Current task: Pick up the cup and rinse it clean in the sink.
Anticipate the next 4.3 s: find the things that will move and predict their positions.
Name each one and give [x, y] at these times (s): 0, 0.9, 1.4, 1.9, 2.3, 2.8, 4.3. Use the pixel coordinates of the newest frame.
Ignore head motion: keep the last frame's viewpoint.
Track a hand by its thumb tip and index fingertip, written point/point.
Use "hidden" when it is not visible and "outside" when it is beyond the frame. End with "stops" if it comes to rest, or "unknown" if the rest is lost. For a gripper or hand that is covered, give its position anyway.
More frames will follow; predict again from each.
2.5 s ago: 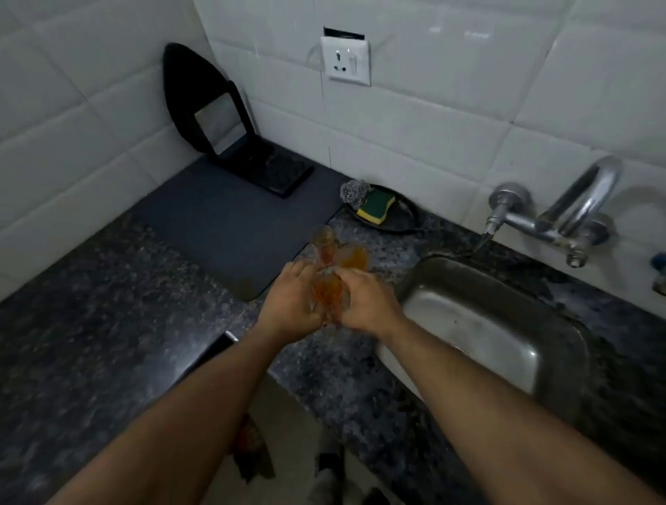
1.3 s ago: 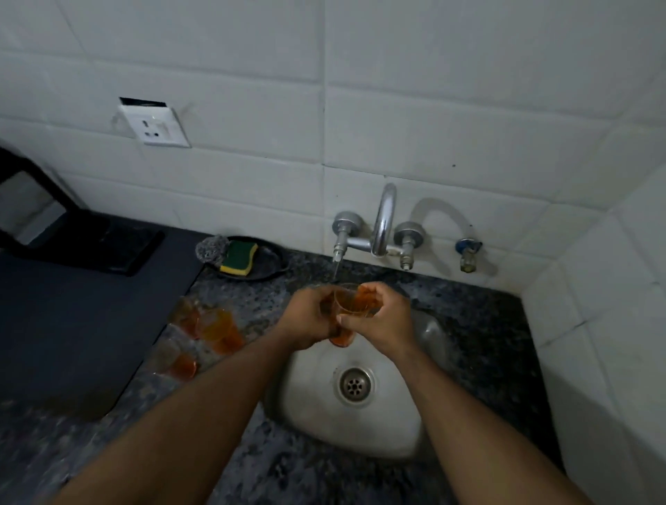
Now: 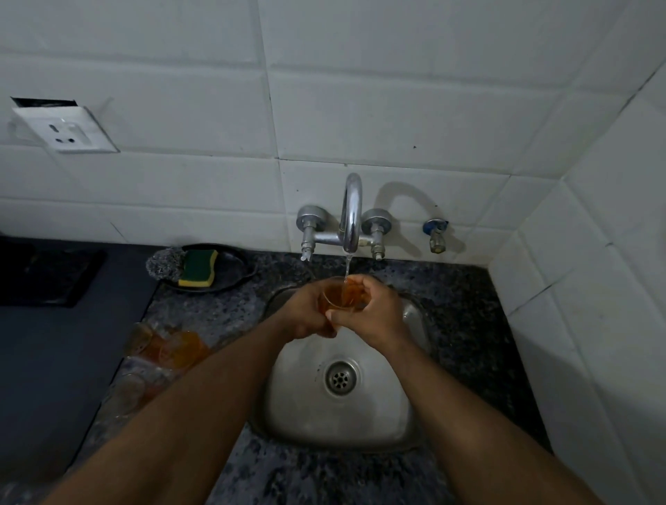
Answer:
clear ribbed drinking glass: [339, 299] [326, 296] [320, 309] [329, 294] [327, 296] [324, 337] [331, 305]
left hand: [332, 332]/[348, 293] [324, 331]/[325, 300] [319, 341]/[326, 314] [335, 332]/[332, 296] [333, 330]/[331, 300] [327, 355]/[333, 335] [329, 338]/[332, 306]
right hand: [329, 315]/[346, 279] [315, 305]/[323, 316] [324, 314]/[332, 321] [323, 307]/[333, 315] [323, 313]/[328, 317] [340, 322]/[341, 321] [324, 326]/[326, 331]

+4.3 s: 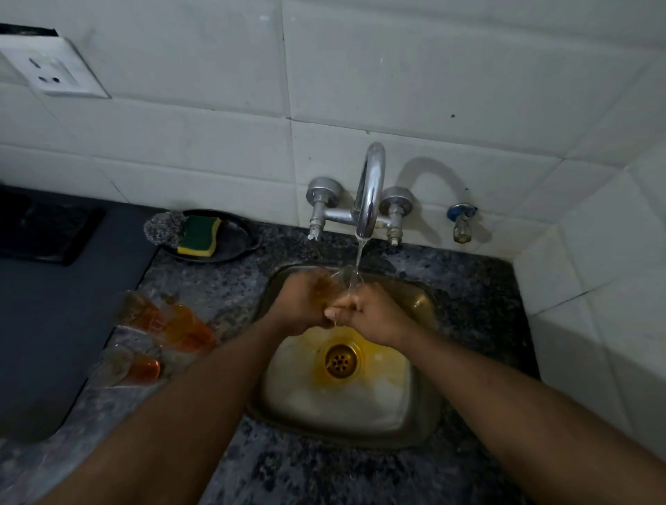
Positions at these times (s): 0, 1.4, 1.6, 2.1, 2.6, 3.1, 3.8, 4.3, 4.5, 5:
clear ribbed drinking glass: [336, 291] [340, 290] [337, 308] [337, 298] [344, 311] [353, 335] [349, 310] [336, 311] [333, 314] [338, 303]
left hand: [331, 326]/[337, 291] [345, 323]/[346, 286] [332, 342]/[348, 303] [342, 329]/[345, 292] [331, 346]/[348, 304] [337, 294]/[358, 302] [331, 301]/[349, 312] [337, 297]/[331, 304] [333, 295]/[335, 311] [332, 281]/[335, 295]
right hand: [327, 313]/[328, 319] [333, 313]/[344, 316] [338, 327]/[345, 315] [333, 318]/[336, 314] [336, 329]/[353, 288] [347, 330]/[348, 302] [344, 296]/[343, 296] [360, 281]/[350, 312] [347, 279]/[344, 307] [342, 276]/[342, 304]

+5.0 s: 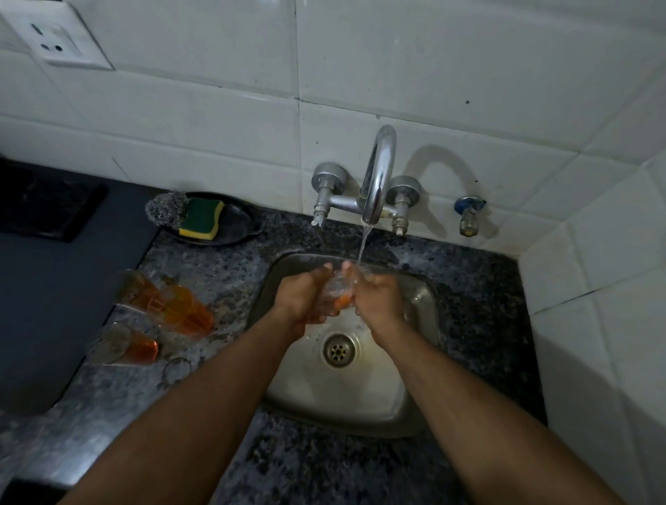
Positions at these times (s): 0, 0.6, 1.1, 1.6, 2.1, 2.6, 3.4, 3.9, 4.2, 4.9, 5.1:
clear ribbed drinking glass: [339, 291] [348, 282] [333, 299] [342, 294] [332, 297] [346, 301] [331, 309] [329, 291] [348, 309] [347, 319] [353, 329]
left hand: [334, 268]/[337, 283] [344, 274]/[338, 277] [330, 266]/[317, 286] [310, 273]/[336, 288] [317, 274]/[303, 265] [334, 282]/[346, 274] [330, 289]/[350, 294] [331, 276]/[335, 276] [352, 284]/[362, 289] [339, 311]/[336, 288] [325, 307]/[325, 293]
right hand: [345, 263]/[344, 292] [354, 270]/[359, 283] [346, 300]/[335, 310] [346, 305]/[336, 315] [337, 286]/[371, 305] [333, 282]/[333, 274] [332, 281]/[325, 277] [327, 306]/[335, 276] [334, 325]/[349, 299] [331, 330]/[344, 292] [339, 341]/[351, 305]

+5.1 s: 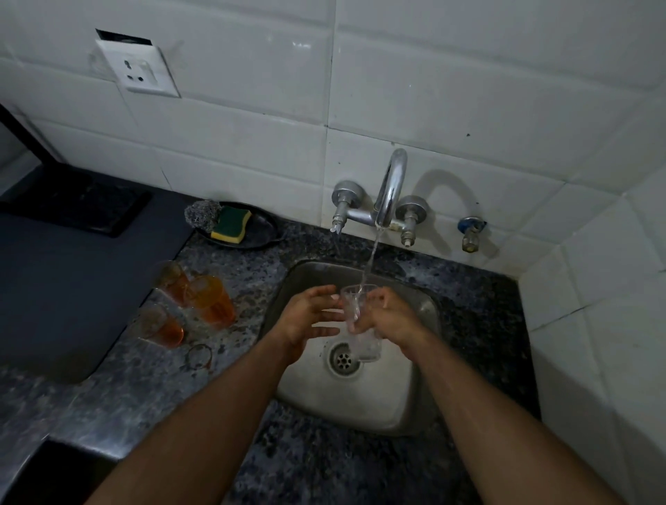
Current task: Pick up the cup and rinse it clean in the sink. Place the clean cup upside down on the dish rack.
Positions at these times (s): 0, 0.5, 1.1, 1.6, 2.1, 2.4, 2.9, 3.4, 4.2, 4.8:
clear ribbed drinking glass: [362, 323] [350, 349] [329, 354] [358, 344] [373, 303] [365, 303] [361, 325] [316, 324] [236, 291] outside
left hand: [338, 301]/[339, 290] [336, 339]/[352, 344] [317, 353]/[332, 357] [335, 283]/[331, 298] [334, 241]/[329, 244] [329, 239]/[325, 241] [328, 291]/[329, 287] [316, 354]/[310, 314] [213, 293]/[218, 281] outside
right hand: [349, 332]/[361, 302] [349, 349]/[361, 334] [330, 367]/[338, 333] [354, 354]/[369, 330] [360, 315]/[377, 292] [353, 315]/[369, 290] [352, 338]/[366, 311] [310, 337]/[325, 310] [237, 297]/[252, 261] outside

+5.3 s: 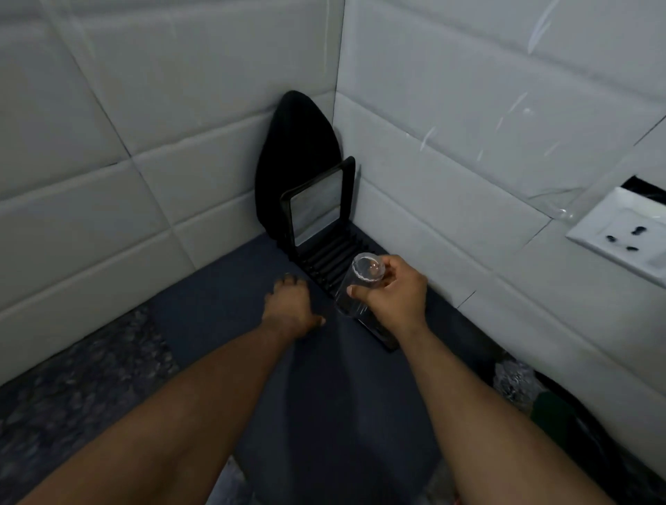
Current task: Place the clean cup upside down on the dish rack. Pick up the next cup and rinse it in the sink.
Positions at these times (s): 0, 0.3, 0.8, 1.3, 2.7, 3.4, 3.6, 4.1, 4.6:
clear ribbed drinking glass: [359, 284] [376, 260] [384, 258] stops
left hand: [324, 322]/[299, 283] [352, 333]/[310, 282] [355, 337]/[323, 293] [352, 336]/[319, 292] outside outside outside outside outside
right hand: [348, 291]/[368, 267] [365, 266]/[385, 243] [376, 259]/[394, 239] [380, 274]/[401, 246] outside outside outside outside outside

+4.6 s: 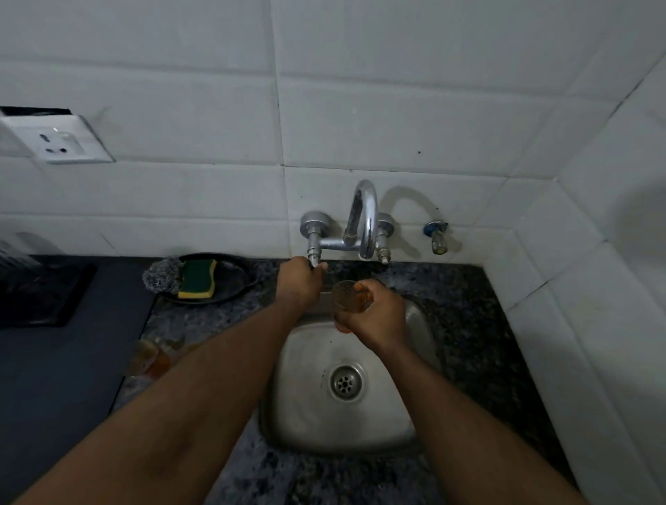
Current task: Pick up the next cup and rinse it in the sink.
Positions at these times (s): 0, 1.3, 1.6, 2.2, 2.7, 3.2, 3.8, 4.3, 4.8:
clear ribbed drinking glass: [351, 302] [346, 299] [341, 309] [351, 307] [344, 328] [343, 306] [346, 333] [350, 315] [347, 314]
left hand: [322, 263]/[311, 280] [348, 334]/[321, 284] [330, 335]/[334, 314] [350, 330]/[354, 308] [338, 356]/[351, 325] [349, 337]/[347, 301] [339, 363]/[349, 333] [357, 340]/[360, 308] [348, 332]/[352, 313]
right hand: [336, 315]/[349, 297] [332, 316]/[349, 284] [343, 326]/[345, 321] [347, 322]/[347, 327] [353, 344]/[356, 345] [346, 322]/[344, 326] [359, 346]/[362, 346] [354, 333]/[358, 335] [352, 337]/[359, 341]

